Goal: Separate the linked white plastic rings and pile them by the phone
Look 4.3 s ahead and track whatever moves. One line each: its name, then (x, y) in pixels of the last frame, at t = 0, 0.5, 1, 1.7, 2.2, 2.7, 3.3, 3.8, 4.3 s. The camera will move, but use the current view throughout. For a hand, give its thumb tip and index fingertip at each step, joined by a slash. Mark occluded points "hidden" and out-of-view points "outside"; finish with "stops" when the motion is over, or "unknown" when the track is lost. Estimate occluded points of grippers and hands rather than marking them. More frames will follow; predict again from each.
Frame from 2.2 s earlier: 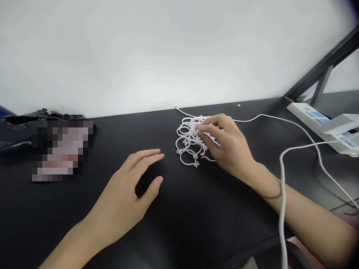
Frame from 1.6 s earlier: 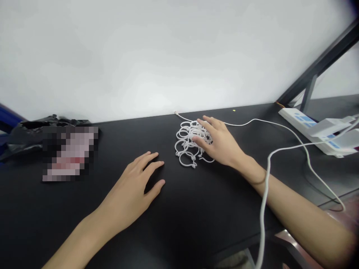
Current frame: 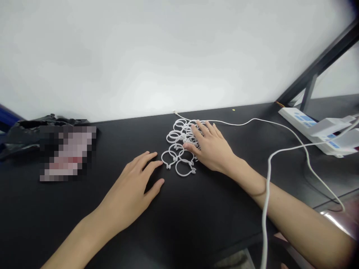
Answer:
pile of white plastic rings: (186, 143) (188, 142) (187, 142) (186, 143) (191, 137) stops
white plastic ring: (169, 158) (169, 158) (169, 158) (170, 165) (167, 165) (172, 170) (165, 178) (162, 168) (163, 172)
left hand: (161, 178)/(162, 163) (161, 178)/(163, 163) (161, 179)/(162, 163) (162, 177)/(167, 164) (160, 168)/(159, 171) (167, 173)/(167, 169) (166, 172)/(166, 174) (164, 175)/(163, 156) (168, 180)/(163, 161)
right hand: (183, 146)/(192, 125) (175, 162)/(178, 132) unknown

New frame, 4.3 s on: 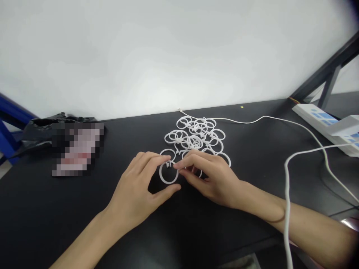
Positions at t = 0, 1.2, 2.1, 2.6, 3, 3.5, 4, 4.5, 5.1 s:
white plastic ring: (169, 173) (122, 144) (117, 140) (114, 140) stops
white plastic ring: (167, 155) (168, 176) (169, 164) (166, 166) (168, 169) (155, 165) (118, 151) (116, 152) (116, 152)
left hand: (174, 180)/(168, 161) (164, 175)/(174, 171) (126, 150)/(128, 146) (129, 150)/(124, 143) (134, 148)/(134, 142) (164, 166)/(161, 150) (133, 147)/(125, 132) (163, 171)/(168, 168) (171, 176)/(173, 177)
right hand: (183, 172)/(176, 170) (179, 173)/(170, 176) (181, 164)/(176, 162) (181, 166)/(173, 158) (183, 168)/(179, 170) (181, 165)/(176, 149) (195, 147)/(189, 144) (188, 168)/(175, 171) (181, 170)/(175, 165)

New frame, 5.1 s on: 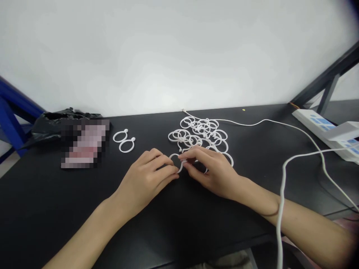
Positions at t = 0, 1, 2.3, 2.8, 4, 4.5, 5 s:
white plastic ring: (176, 164) (129, 147) (124, 145) stops
white plastic ring: hidden hidden (176, 162) (165, 154) (137, 137) (135, 137) (134, 137)
white plastic ring: hidden hidden hidden hidden hidden (191, 141) (190, 150)
left hand: (176, 172)/(177, 173) (135, 148)/(135, 144) (174, 172)/(178, 168) (165, 162)/(167, 161) (142, 133)/(139, 127) (154, 134)/(155, 125) (186, 160)/(189, 162)
right hand: (186, 165)/(180, 161) (196, 146)/(196, 145) (188, 163)/(184, 162) (186, 157)/(185, 143) (193, 151)/(192, 153) (198, 139)/(199, 142) (199, 143)/(192, 139)

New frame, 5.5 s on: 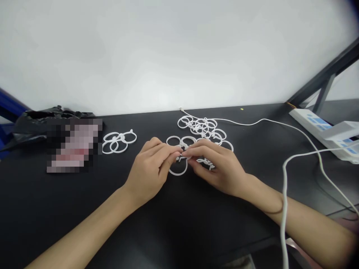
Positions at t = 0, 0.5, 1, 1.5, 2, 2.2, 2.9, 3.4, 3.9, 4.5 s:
white plastic ring: (178, 164) (177, 156) (176, 154) (155, 145) (124, 138) (117, 142) (117, 142) hidden hidden hidden
white plastic ring: (173, 141) (173, 141) (173, 141) (173, 141) (173, 141) (169, 146) (170, 155) (121, 128) (122, 137) (114, 142)
left hand: (176, 152)/(182, 152) (185, 161)/(183, 145) (181, 159)/(180, 145) (163, 146)/(160, 136) (135, 133)/(132, 122) (170, 155)/(171, 133) (177, 160)/(172, 146) (132, 128)/(125, 122) (130, 130)/(126, 131) (171, 155)/(167, 154)
right hand: (191, 162)/(184, 157) (192, 158)/(188, 155) (189, 154)/(187, 153) (178, 148)/(174, 132) (181, 145)/(178, 146) (180, 149)/(175, 149) (180, 153)/(174, 152) (192, 139)/(187, 131) (191, 147)/(185, 145) (187, 149)/(175, 144)

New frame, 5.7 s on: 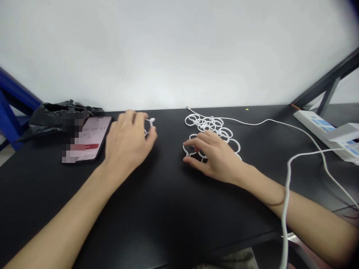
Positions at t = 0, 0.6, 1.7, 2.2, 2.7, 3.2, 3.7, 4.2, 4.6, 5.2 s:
white plastic ring: (146, 127) (139, 133) (131, 129) hidden hidden hidden hidden hidden hidden hidden
white plastic ring: hidden (184, 146) (178, 152) (144, 129) (136, 130) (131, 130) hidden hidden hidden hidden
white plastic ring: hidden hidden (184, 140) (184, 140) (184, 141) (180, 140) (179, 142) (179, 148) stops
left hand: (152, 127)/(148, 119) (137, 123)/(136, 125) (193, 165)/(184, 146) (155, 128)/(151, 125) (144, 128)/(137, 125) (186, 148)/(182, 137) (180, 147)/(182, 131) (185, 151)/(184, 137) (187, 156)/(183, 141) (188, 153)/(182, 139)
right hand: (185, 159)/(185, 147) (188, 152)/(188, 154) (190, 152)/(184, 151) (188, 146)/(185, 137) (189, 147)/(189, 145) (189, 150)/(187, 149) (193, 148)/(188, 135) (192, 148)/(188, 146) (195, 147)/(185, 140) (191, 146)/(188, 142)

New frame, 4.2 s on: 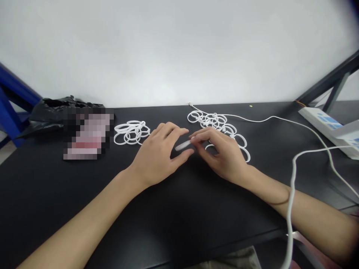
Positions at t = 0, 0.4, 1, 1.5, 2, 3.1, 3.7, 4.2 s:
white plastic ring: (183, 145) (184, 145) (184, 144) (175, 138) (142, 129) (141, 130) (141, 130) hidden
white plastic ring: hidden hidden hidden hidden hidden (186, 144) (188, 146) (141, 129)
left hand: (189, 148)/(189, 133) (191, 154)/(186, 139) (192, 150)/(186, 136) (181, 141)/(176, 130) (148, 125)/(142, 117) (187, 151)/(188, 132) (188, 153)/(192, 139) (141, 128)/(131, 116)
right hand: (197, 145)/(193, 144) (200, 144)/(190, 137) (196, 143)/(193, 140) (198, 139)/(194, 126) (213, 138)/(214, 138) (201, 141)/(193, 136) (199, 145)/(195, 144) (203, 141)/(209, 136)

